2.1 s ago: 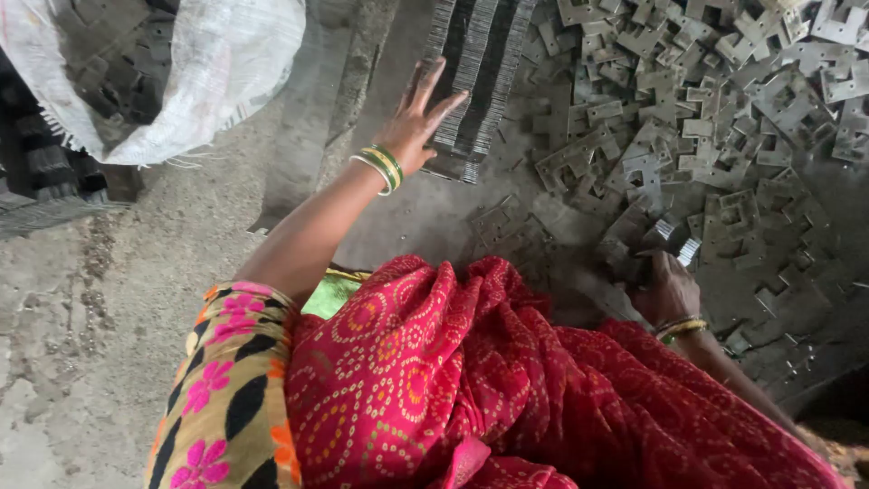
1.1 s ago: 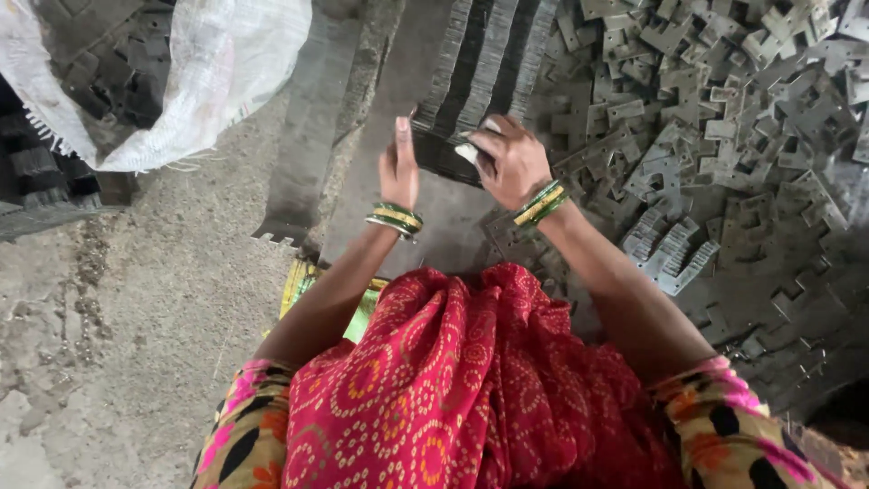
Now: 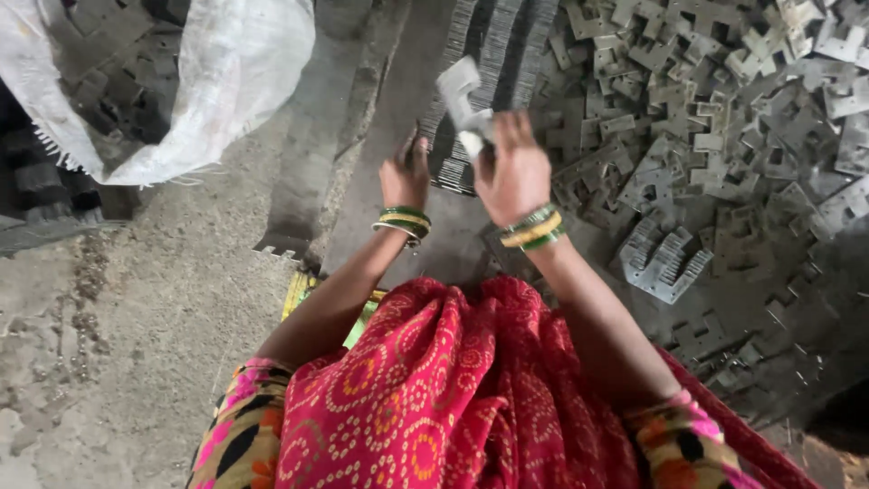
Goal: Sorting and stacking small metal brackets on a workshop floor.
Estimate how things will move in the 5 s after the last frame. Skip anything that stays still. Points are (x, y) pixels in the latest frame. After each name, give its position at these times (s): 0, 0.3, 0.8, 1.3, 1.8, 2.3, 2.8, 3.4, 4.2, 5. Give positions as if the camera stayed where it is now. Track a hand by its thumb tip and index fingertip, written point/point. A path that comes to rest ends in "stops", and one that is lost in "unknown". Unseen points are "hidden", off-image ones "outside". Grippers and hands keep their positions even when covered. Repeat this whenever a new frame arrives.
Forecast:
handful of E-shaped metal plates: (466, 106) (534, 135) (541, 158) (470, 158) (493, 213) (485, 186) (461, 184) hidden hidden hidden
long metal strip with notched end: (310, 143) (310, 143) (310, 143) (310, 143) (310, 143) (310, 143) (310, 143) (310, 143) (310, 143) (308, 124)
small black magnet: (486, 152) (543, 171) (536, 205) (531, 207) (526, 209) (520, 211) hidden hidden hidden hidden
left hand: (420, 143)/(417, 141) (422, 139)/(417, 125) (441, 133)/(429, 104) (426, 141)/(427, 125) (425, 153)/(425, 126) (419, 133)/(419, 100) (416, 157)/(419, 128) (425, 145)/(422, 145) (419, 131)/(418, 125) (277, 272)/(307, 251)
right hand: (480, 154)/(490, 119) (530, 160)/(550, 138) (534, 196)/(548, 167) (481, 204)/(492, 181) (511, 201)/(536, 195) (511, 207)/(512, 185) (456, 206)/(437, 188) (431, 210)/(453, 158) (501, 138)/(526, 116) (640, 292)/(677, 236)

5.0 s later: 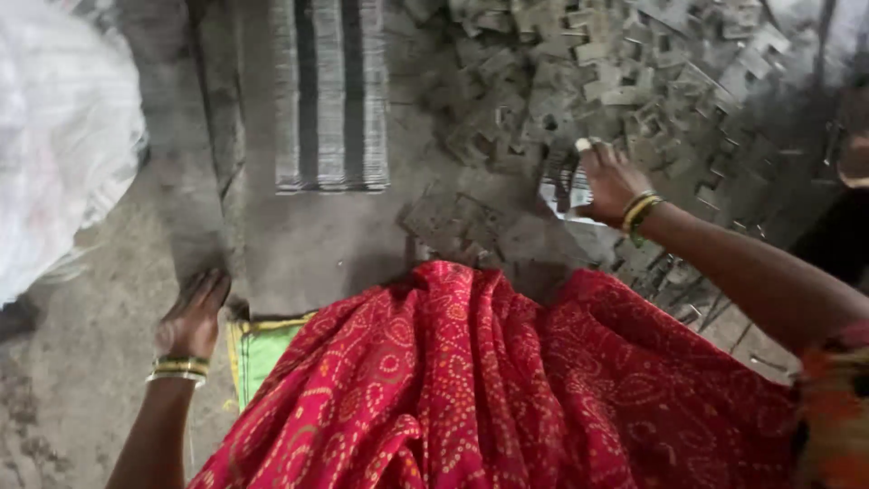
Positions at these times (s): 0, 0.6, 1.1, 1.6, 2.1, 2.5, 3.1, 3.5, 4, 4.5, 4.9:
fanned stack of E-shaped metal plates: (570, 187) (576, 196) (465, 94) (336, 36) outside outside outside hidden hidden hidden hidden
long metal strip with notched end: (183, 143) (274, 113) (343, 1) outside (326, 35) (329, 17) (357, 103) stops
small black magnet: hidden hidden hidden hidden hidden hidden hidden (585, 136) (559, 152) (602, 148) (558, 139)
shiny notched metal bracket: hidden hidden hidden hidden hidden hidden hidden (559, 146) (539, 171) (573, 153) (528, 147)
bunch of notched metal brackets: hidden hidden hidden hidden hidden hidden hidden (506, 95) (494, 120) (476, 148) (464, 168)
left hand: (208, 310)/(233, 278) (259, 282)/(279, 266) (363, 184)/(363, 172) (358, 196)/(361, 169) (371, 195)/(368, 177) (384, 189)/(364, 153) (511, 122)/(501, 79) (503, 114)/(492, 95) (499, 126)/(479, 117) (491, 292)/(503, 270) (451, 240)/(459, 237)
right hand: (574, 214)/(592, 150) (577, 219)/(596, 154) (496, 146)/(475, 119) (359, 52)/outside outside outside (562, 144)/(590, 110) (572, 155)/(575, 134) (550, 174)/(554, 159) (590, 161)/(594, 132) (543, 149)/(539, 139)

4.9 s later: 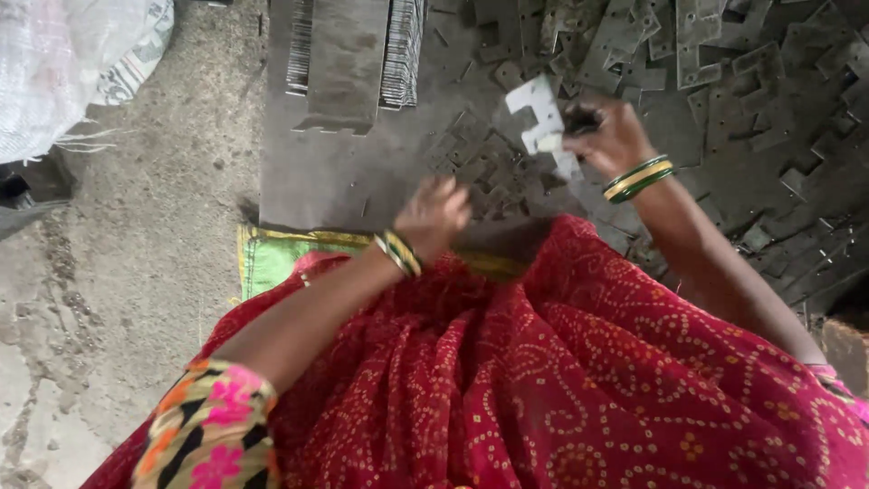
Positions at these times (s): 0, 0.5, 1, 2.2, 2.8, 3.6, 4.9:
small black magnet: (581, 121) (595, 99) hidden (602, 68) (587, 64) (566, 59) hidden
bunch of notched metal brackets: (469, 140) (454, 161) (429, 135) (466, 102) (455, 63) (461, 106) (436, 132)
left hand: (445, 219)/(455, 217) (433, 177)/(449, 162) (450, 151)/(414, 120) (479, 128)/(444, 102) (461, 46)/(447, 37) (449, 62)/(432, 62) (444, 129)/(404, 109)
right hand: (560, 133)/(560, 117) (571, 112)/(575, 87) (486, 166)/(501, 123) (566, 91)/(575, 58) (527, 151)/(518, 123) (532, 93)/(541, 62) (515, 153)/(526, 119)

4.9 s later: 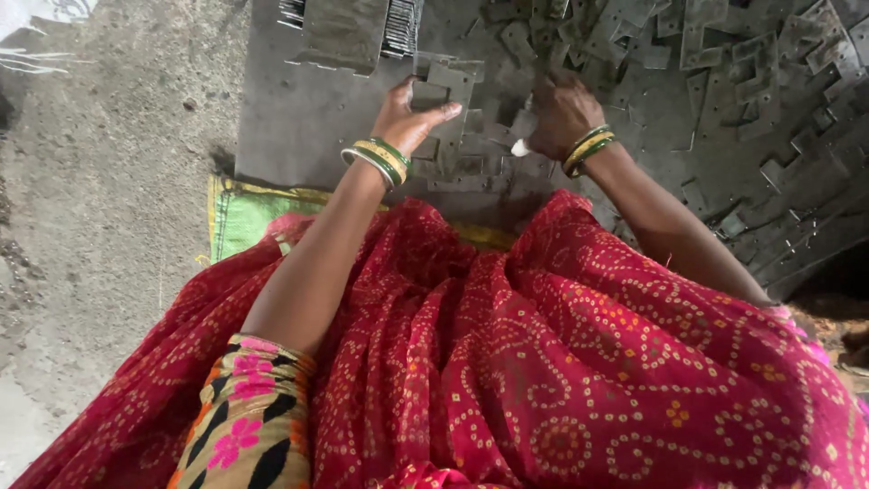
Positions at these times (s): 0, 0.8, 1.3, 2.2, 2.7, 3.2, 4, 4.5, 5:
bunch of notched metal brackets: (448, 109) (478, 95) (486, 111) (527, 142) hidden hidden hidden hidden hidden
white woven sack of metal parts: (34, 14) (34, 14) (34, 14) (34, 14) (34, 14) (34, 14) outside (81, 23) hidden
left hand: (459, 108)/(413, 79) (459, 63)/(459, 66) (504, 107)/(493, 94) (536, 105)/(531, 109) unknown
right hand: (529, 137)/(545, 100) (522, 199)/(498, 181) (637, 223)/(653, 188) (619, 136)/(605, 119) (818, 189)/outside outside outside (794, 246)/(823, 239) (659, 238)/(685, 258)

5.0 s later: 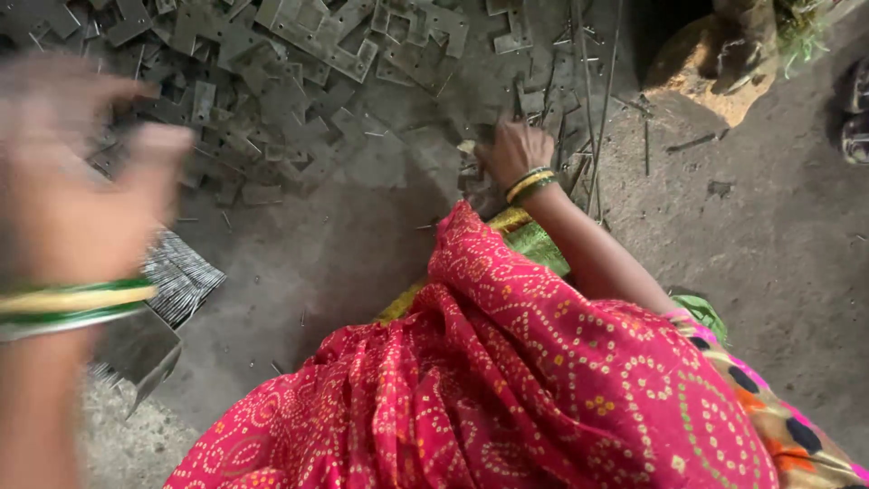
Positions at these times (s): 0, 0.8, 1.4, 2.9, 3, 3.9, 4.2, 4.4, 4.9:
small black magnet: hidden hidden hidden hidden (533, 91) outside outside hidden hidden
bunch of notched metal brackets: hidden hidden hidden (456, 244) (437, 195) (386, 138) (382, 121) (390, 140) (383, 136)
right hand: (473, 146)/(507, 133) (450, 143)/(460, 107) (426, 209)/(433, 198) (541, 102)/(544, 85) (529, 109)/(514, 88) (479, 16)/outside (460, 18)/outside outside (521, 14)/outside

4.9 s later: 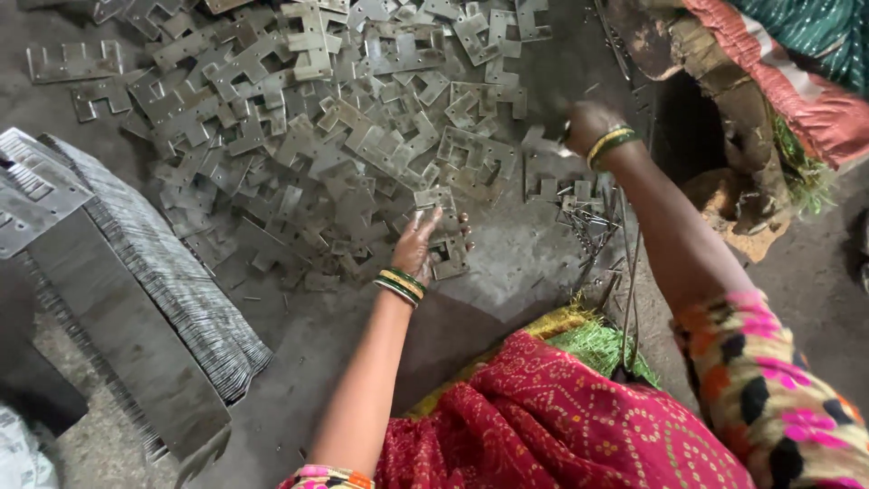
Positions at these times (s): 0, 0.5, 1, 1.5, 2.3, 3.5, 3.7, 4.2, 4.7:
small black magnet: hidden hidden (498, 142) (463, 145) (402, 149) (379, 194) (380, 198) (382, 207) (359, 236)
bunch of notched metal brackets: (443, 234) (430, 220) (420, 223) (417, 233) (373, 254) (340, 263) (340, 272) (352, 283) (349, 282)
left hand: (436, 209)/(445, 205) (411, 203)/(440, 200) (390, 202)/(417, 192) (381, 212)/(418, 206) (325, 236)/(373, 219) (281, 267)/(322, 235) (268, 279)/(318, 238) (288, 283)/(344, 249) (284, 279)/(342, 245)
right hand: (567, 141)/(563, 121) (491, 142)/(491, 118) (491, 159)/(488, 131) (491, 139)/(498, 115) (407, 161)/(387, 133) (376, 212)/(371, 173) (396, 212)/(366, 183) (397, 213)/(382, 208) (373, 247)/(347, 243)

